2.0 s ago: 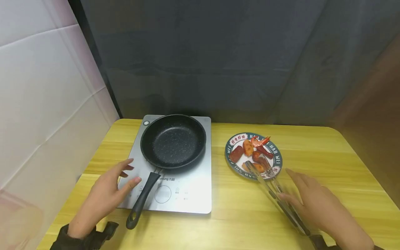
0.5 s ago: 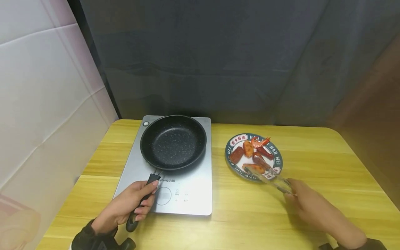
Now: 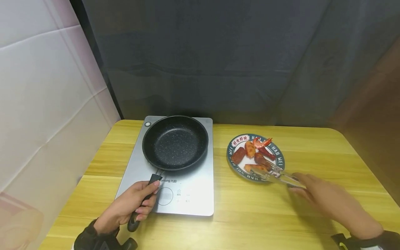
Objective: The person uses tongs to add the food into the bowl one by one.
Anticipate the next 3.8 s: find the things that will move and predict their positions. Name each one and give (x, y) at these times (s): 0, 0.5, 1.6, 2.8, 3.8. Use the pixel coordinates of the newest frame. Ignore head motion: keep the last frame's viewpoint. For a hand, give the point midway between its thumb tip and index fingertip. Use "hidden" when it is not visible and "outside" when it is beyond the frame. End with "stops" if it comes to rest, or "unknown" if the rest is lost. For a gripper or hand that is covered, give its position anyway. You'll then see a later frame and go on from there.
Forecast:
metal tongs: (279, 175) (282, 174) (276, 174) (272, 169) (238, 148)
orange chicken wing: (254, 169) (254, 169) (249, 166) (246, 161) (211, 141)
right hand: (296, 185) (300, 183) (291, 183) (291, 178) (259, 157)

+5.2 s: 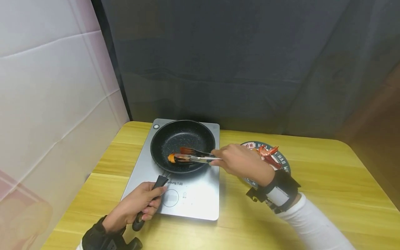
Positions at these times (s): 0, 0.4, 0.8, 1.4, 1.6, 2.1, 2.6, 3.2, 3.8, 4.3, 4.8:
metal tongs: (200, 157) (198, 159) (197, 161) (198, 161) (200, 161) (206, 151) (232, 147) (261, 158) (269, 164) (267, 162) (262, 156)
right hand: (217, 162) (215, 163) (214, 165) (214, 165) (215, 165) (225, 157) (253, 157) (278, 167) (282, 169) (281, 164) (279, 157)

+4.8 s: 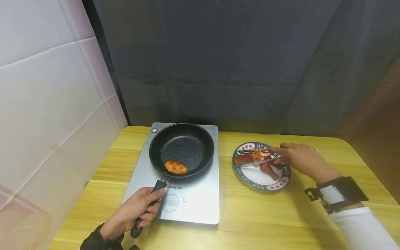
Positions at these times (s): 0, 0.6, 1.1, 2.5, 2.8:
metal tongs: (261, 157) (262, 159) (261, 160) (230, 140) (210, 142)
dark red pork rib: (243, 159) (241, 158) (241, 155) (207, 135) (190, 139)
right hand: (278, 157) (281, 163) (277, 164) (249, 147) (231, 147)

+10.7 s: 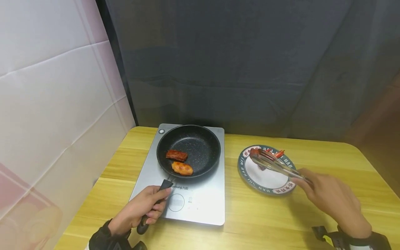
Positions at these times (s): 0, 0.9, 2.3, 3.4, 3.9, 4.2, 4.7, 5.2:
metal tongs: (281, 166) (239, 149) (213, 157) (240, 146) (264, 159) (275, 166) (280, 167) (279, 167)
red chicken drumstick: (258, 157) (215, 144) (196, 160) stops
right hand: (300, 181) (261, 161) (232, 162) (257, 157) (282, 169) (292, 176) stops

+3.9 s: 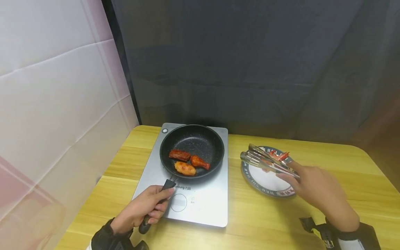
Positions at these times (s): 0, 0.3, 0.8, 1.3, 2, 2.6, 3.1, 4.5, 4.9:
metal tongs: (269, 161) (279, 168) (285, 169) (283, 169) (285, 169) (285, 168) (270, 152) (204, 146) (204, 145)
orange chicken wing: (266, 165) (266, 165) (266, 165) (266, 165) (264, 158) (262, 156) (247, 139) (182, 145) (182, 144)
right hand: (287, 171) (297, 179) (301, 180) (299, 179) (300, 181) (300, 180) (290, 168) (219, 151) (218, 151)

